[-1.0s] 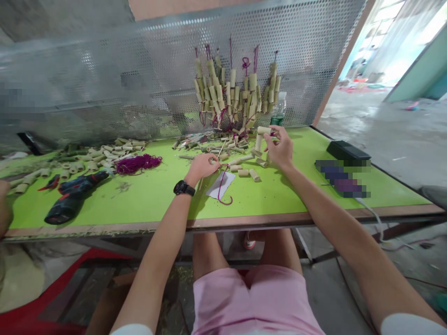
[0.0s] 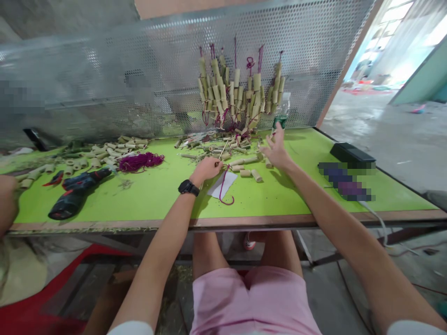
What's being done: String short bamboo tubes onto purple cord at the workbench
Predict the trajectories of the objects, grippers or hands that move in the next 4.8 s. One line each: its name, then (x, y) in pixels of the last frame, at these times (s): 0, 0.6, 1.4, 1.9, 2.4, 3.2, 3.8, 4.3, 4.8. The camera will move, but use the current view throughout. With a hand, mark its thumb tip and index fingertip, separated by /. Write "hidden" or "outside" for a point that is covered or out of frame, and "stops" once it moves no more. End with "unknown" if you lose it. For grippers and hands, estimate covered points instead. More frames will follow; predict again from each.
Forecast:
purple cord: (221, 189) (221, 188) (220, 188) (220, 188) (221, 188) (223, 187) (223, 185) (224, 179) (227, 178)
strand of strung bamboo tubes: (263, 151) (257, 156) (267, 155) (263, 160) (269, 154) stops
left hand: (222, 162)/(219, 172) (203, 152)/(203, 160) (215, 163)/(209, 172) (225, 161)/(224, 167) (226, 146)/(229, 153) (212, 188)/(214, 185) (234, 213)/(234, 214) (230, 203)/(226, 209) (234, 156)/(230, 164)
right hand: (258, 143)/(268, 121) (262, 151)/(254, 153) (266, 164)/(264, 161) (270, 163)/(262, 160) (258, 164)/(255, 164) (245, 169)/(253, 173) (236, 170)/(234, 168) (237, 175)/(231, 171) (237, 172)/(231, 161)

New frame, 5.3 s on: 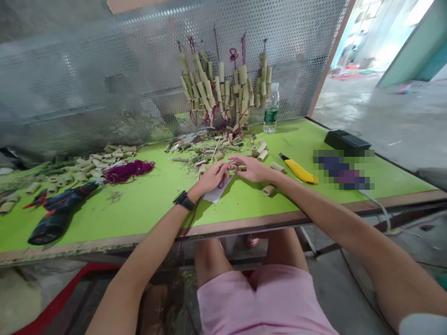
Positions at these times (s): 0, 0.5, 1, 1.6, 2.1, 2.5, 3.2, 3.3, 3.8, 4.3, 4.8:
purple cord: (221, 183) (222, 182) (223, 182) (223, 181) (224, 182) (221, 179) (222, 180) (223, 180) (221, 180) (222, 180) (223, 173)
short bamboo tube: (233, 167) (232, 168) (234, 166) (233, 167) (231, 164) (225, 162) (224, 165) (224, 166) (230, 160) (233, 162) (233, 163)
left hand: (227, 164)/(228, 172) (228, 166)/(228, 169) (228, 166)/(228, 170) (228, 166)/(230, 168) (230, 167)/(231, 168) (222, 156)/(223, 161) (228, 157)/(226, 162) (229, 157)/(226, 163) (230, 163)/(229, 164) (226, 162)/(228, 163) (230, 165)/(233, 165)
right hand: (234, 173)/(224, 160) (234, 173)/(225, 164) (234, 171)/(231, 168) (233, 172)/(227, 167) (234, 170)/(228, 163) (229, 168)/(229, 159) (226, 170)/(224, 164) (226, 171)/(223, 164) (234, 163)/(229, 158) (236, 167)/(232, 163) (235, 168)/(232, 163)

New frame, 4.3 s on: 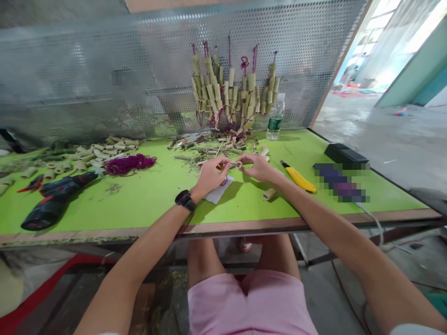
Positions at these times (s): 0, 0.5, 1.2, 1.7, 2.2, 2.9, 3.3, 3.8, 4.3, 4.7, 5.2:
short bamboo tube: (235, 165) (236, 165) (236, 167) (237, 167) (236, 167) (223, 159) (223, 162) (224, 164) (235, 159) stops
left hand: (230, 164)/(231, 165) (233, 167)/(236, 168) (234, 171)/(239, 173) (233, 169)/(237, 172) (230, 174)/(238, 171) (221, 157)/(223, 159) (220, 158)/(223, 158) (223, 157)/(225, 160) (233, 165)/(232, 162) (235, 162)/(228, 163) (232, 160)/(231, 164)
right hand: (238, 169)/(234, 165) (237, 170)/(235, 165) (238, 171)/(234, 166) (238, 171)/(235, 167) (239, 171)/(234, 167) (234, 163)/(234, 158) (230, 169)/(226, 168) (227, 172)/(228, 170) (232, 163)/(233, 154) (233, 164)/(236, 154) (231, 165)/(235, 158)

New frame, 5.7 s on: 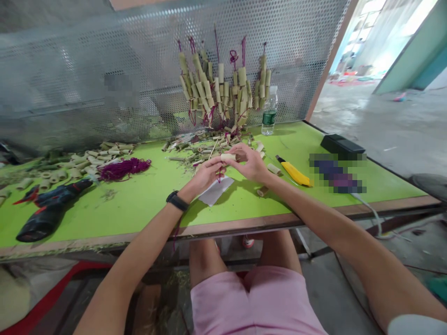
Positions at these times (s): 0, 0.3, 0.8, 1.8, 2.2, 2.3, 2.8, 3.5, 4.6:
purple cord: (219, 177) (217, 175) (214, 175) (219, 173) (219, 173) (219, 173) (217, 171) (213, 160) (219, 160)
left hand: (226, 163)/(225, 162) (226, 161)/(223, 159) (223, 160)/(222, 159) (225, 160)/(223, 158) (221, 158)/(221, 158) stops
right hand: (225, 163)/(227, 154) (226, 161)/(230, 153) (225, 166)/(228, 159) (223, 164)/(222, 159) (221, 170)/(220, 159) (221, 170)/(219, 161) (222, 166)/(218, 163) (223, 162)/(224, 161) (225, 156)/(226, 158)

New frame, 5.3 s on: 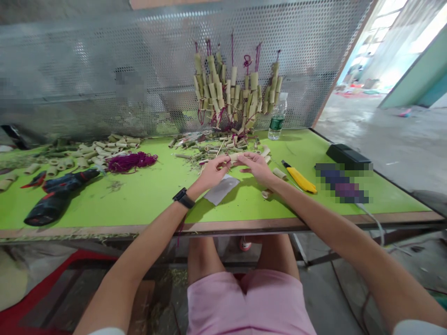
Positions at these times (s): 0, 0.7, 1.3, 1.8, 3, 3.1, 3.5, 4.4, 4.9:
left hand: (234, 165)/(233, 167) (232, 157)/(232, 161) (233, 157)/(232, 158) (232, 157)/(233, 158) (232, 157)/(231, 159) (232, 157)/(231, 158) stops

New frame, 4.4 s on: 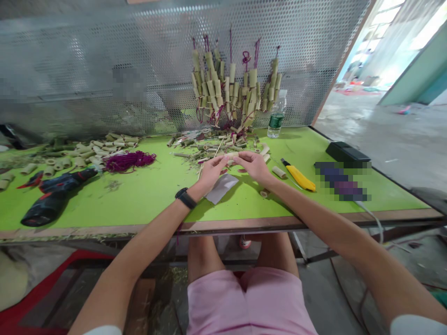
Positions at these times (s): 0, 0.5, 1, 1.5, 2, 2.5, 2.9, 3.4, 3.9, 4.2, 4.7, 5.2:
purple cord: (226, 167) (226, 168) (223, 166) (244, 156) (257, 154) (252, 157) (250, 170) (249, 181) (235, 182) (234, 175) (234, 172) (231, 171)
short bamboo tube: (231, 160) (232, 159) (230, 159) (231, 164) (225, 167) (226, 170) (226, 170) (226, 170) (226, 170) (226, 170) (231, 164) (234, 165)
short bamboo tube: (265, 193) (265, 193) (265, 193) (265, 193) (242, 174) (235, 166) (235, 166) (235, 166) (235, 166) (235, 166) hidden hidden
left hand: (231, 156)/(231, 158) (232, 156)/(233, 157) (227, 153)/(220, 159) (233, 167)/(233, 161) (225, 168)/(228, 167) (216, 173)/(220, 161) (211, 168)/(209, 164) (211, 170)/(207, 174) (215, 169)/(206, 168) (218, 168)/(212, 159) (219, 167)/(224, 162) (227, 170)/(228, 158)
right hand: (229, 158)/(231, 158) (233, 157)/(231, 157) (229, 159)/(234, 162) (247, 141)/(251, 147) (254, 134)/(258, 141) (243, 159)/(247, 159) (241, 177)/(251, 175) (239, 174)/(252, 181) (238, 175)/(251, 181) (235, 167)/(249, 174) (230, 169)/(232, 153) (228, 171)/(226, 166)

